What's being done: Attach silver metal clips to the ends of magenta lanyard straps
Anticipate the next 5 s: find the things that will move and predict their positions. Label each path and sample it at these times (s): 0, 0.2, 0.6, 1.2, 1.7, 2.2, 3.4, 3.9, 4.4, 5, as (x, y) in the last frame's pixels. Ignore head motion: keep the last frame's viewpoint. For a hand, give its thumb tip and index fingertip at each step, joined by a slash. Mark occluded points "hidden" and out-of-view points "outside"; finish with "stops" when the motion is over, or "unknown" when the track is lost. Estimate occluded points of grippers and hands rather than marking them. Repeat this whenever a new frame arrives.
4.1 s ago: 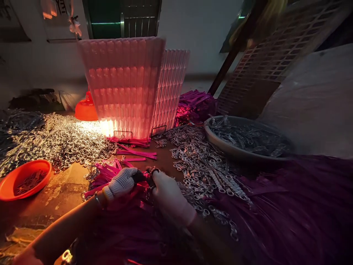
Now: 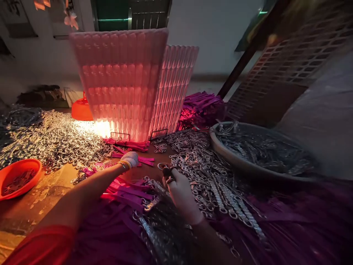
silver metal clip: (165, 172) (171, 178) (150, 173) (135, 181) (129, 189) (157, 192) hidden hidden hidden hidden
silver metal clip: hidden hidden hidden hidden hidden hidden (140, 197) (136, 194) (164, 185) (160, 186)
left hand: (145, 157)/(143, 156) (144, 164)/(141, 163) (136, 166)/(134, 169) (127, 188)/(129, 192) (120, 193)/(124, 198) (94, 170)/(103, 161) (139, 209)/(140, 209) (132, 195)/(130, 200) (151, 163)/(149, 162) (144, 166)/(142, 163)
right hand: (167, 175)/(160, 170) (174, 183)/(166, 179) (155, 180)/(148, 178) (142, 190)/(137, 186) (132, 197)/(131, 193) (168, 196)/(168, 190) (144, 206)/(129, 187) (139, 204)/(135, 191) (163, 186)/(158, 189) (159, 190)/(152, 183)

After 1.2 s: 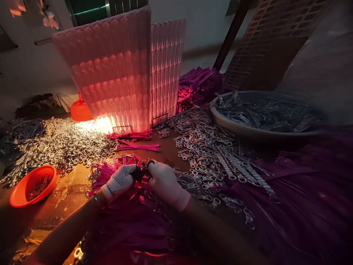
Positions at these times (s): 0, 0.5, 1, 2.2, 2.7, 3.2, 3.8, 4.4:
silver metal clip: (146, 168) (141, 176) (168, 173) hidden hidden hidden hidden hidden
silver metal clip: hidden hidden hidden (152, 179) (149, 178) (173, 166) (170, 168) (169, 177)
left hand: (139, 175)/(142, 179) (134, 180)/(138, 185) (105, 165)/(112, 156) (153, 190)/(155, 190) (145, 179)/(144, 184) (158, 149)/(155, 149) (151, 154)/(149, 152) (164, 155)/(160, 152)
right hand: (153, 174)/(148, 172) (145, 182)/(144, 179) (179, 175)/(178, 170) (158, 187)/(141, 172) (153, 186)/(147, 176) (173, 166)/(168, 170) (169, 171)/(161, 167) (164, 180)/(157, 173)

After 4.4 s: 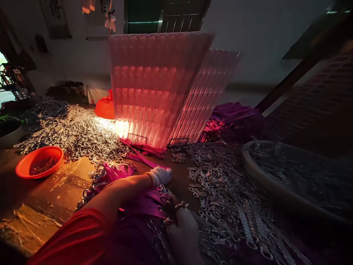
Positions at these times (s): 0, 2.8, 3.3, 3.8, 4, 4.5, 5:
silver metal clip: hidden (262, 210) (193, 209) (163, 217) (165, 205) (154, 213) (174, 209)
left hand: (173, 179)/(170, 174) (151, 182)/(146, 188) (166, 209)/(157, 216) (155, 213)/(155, 214) (163, 192)/(161, 190) (175, 150)/(174, 158) unknown
right hand: (170, 209)/(163, 197) (259, 206)/(267, 211) (191, 215)/(181, 196) (165, 225)/(159, 221) (169, 211)/(162, 209) (154, 220)/(150, 212) (168, 217)/(160, 199)

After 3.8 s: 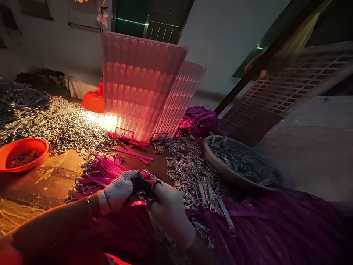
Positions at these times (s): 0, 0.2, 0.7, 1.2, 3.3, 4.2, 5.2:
silver metal clip: (150, 188) (151, 180) (141, 193) (157, 185) (161, 178) hidden hidden
short magenta strap: (141, 159) (141, 159) (141, 159) hidden (134, 168) hidden hidden
left hand: (145, 185)/(144, 186) (150, 170)/(148, 170) (158, 142)/(157, 148) unknown
right hand: (151, 195)/(146, 193) (154, 184)/(149, 185) (141, 198)/(137, 192) (153, 191)/(147, 179) (172, 186)/(172, 184) (152, 187)/(139, 172) (150, 190)/(148, 189)

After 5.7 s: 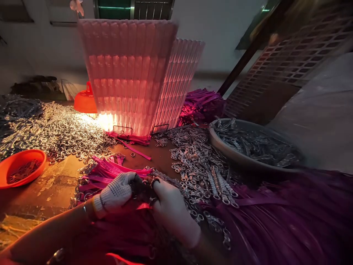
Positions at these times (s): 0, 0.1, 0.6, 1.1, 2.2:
silver metal clip: (148, 187) (148, 185) (164, 186) (157, 178) (141, 174)
short magenta strap: (135, 150) (135, 150) (142, 151) (132, 150) (133, 172)
left hand: (143, 188)/(143, 191) (146, 186)/(144, 189) (154, 154)/(153, 157) (151, 149)/(149, 150) (136, 178)/(134, 183)
right hand: (156, 193)/(150, 193) (152, 191)/(150, 194) (164, 185)/(157, 184) (161, 192)/(153, 191) (150, 182)/(145, 178)

